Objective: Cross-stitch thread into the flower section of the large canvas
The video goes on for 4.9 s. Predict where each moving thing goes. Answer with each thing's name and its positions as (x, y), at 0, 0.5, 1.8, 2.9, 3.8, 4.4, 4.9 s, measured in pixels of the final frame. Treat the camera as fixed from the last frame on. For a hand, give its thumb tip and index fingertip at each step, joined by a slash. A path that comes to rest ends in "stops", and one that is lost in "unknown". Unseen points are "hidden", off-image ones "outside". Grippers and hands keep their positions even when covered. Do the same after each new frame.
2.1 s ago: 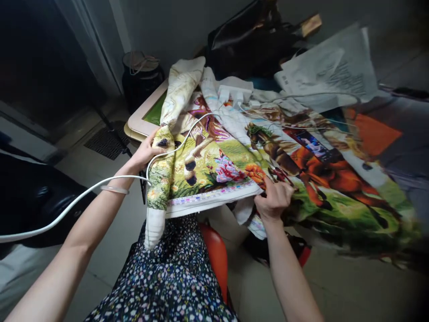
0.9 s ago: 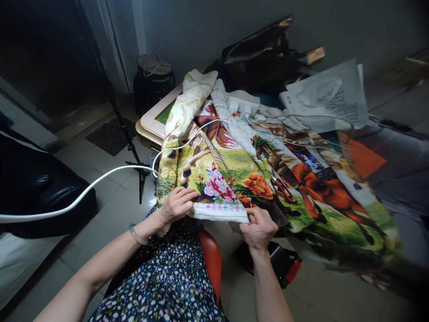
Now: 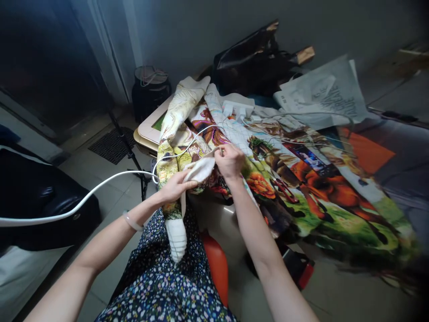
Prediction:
right hand: (219, 152)/(216, 152) (232, 177)/(229, 164) (200, 196)/(196, 194) (198, 194)/(196, 196) (199, 193)/(198, 196) (198, 190)/(198, 196) (200, 191)/(201, 195)

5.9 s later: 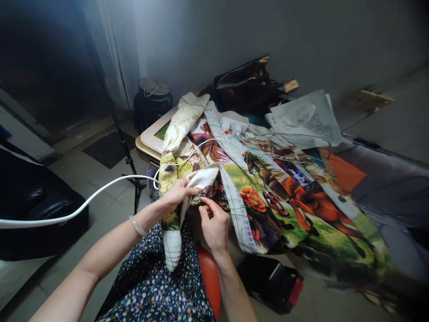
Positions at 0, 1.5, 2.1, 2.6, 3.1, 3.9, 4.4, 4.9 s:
needle with green thread: (200, 199) (272, 165) (279, 160) (285, 156) (220, 189) (236, 181) (243, 172) (199, 203)
right hand: (204, 205)/(199, 198) (286, 134)/(295, 154) unknown

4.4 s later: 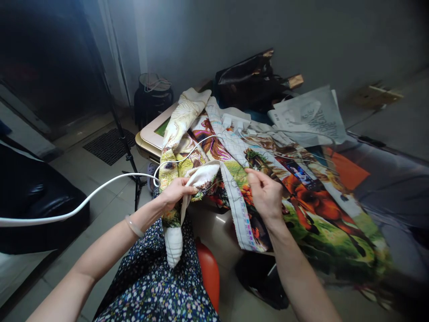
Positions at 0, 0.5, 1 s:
needle with green thread: (244, 169) (199, 200) (198, 198)
right hand: (249, 175)/(244, 171) (198, 201)/(197, 205) (197, 199)/(197, 204)

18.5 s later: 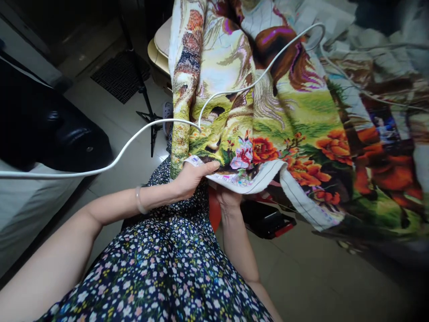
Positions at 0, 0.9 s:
large horse-and-flower cross-stitch canvas: (288, 112) (309, 110)
left hand: (224, 163)/(217, 142) (214, 144)/(211, 132)
right hand: (223, 166)/(220, 157) (248, 157)/(240, 160)

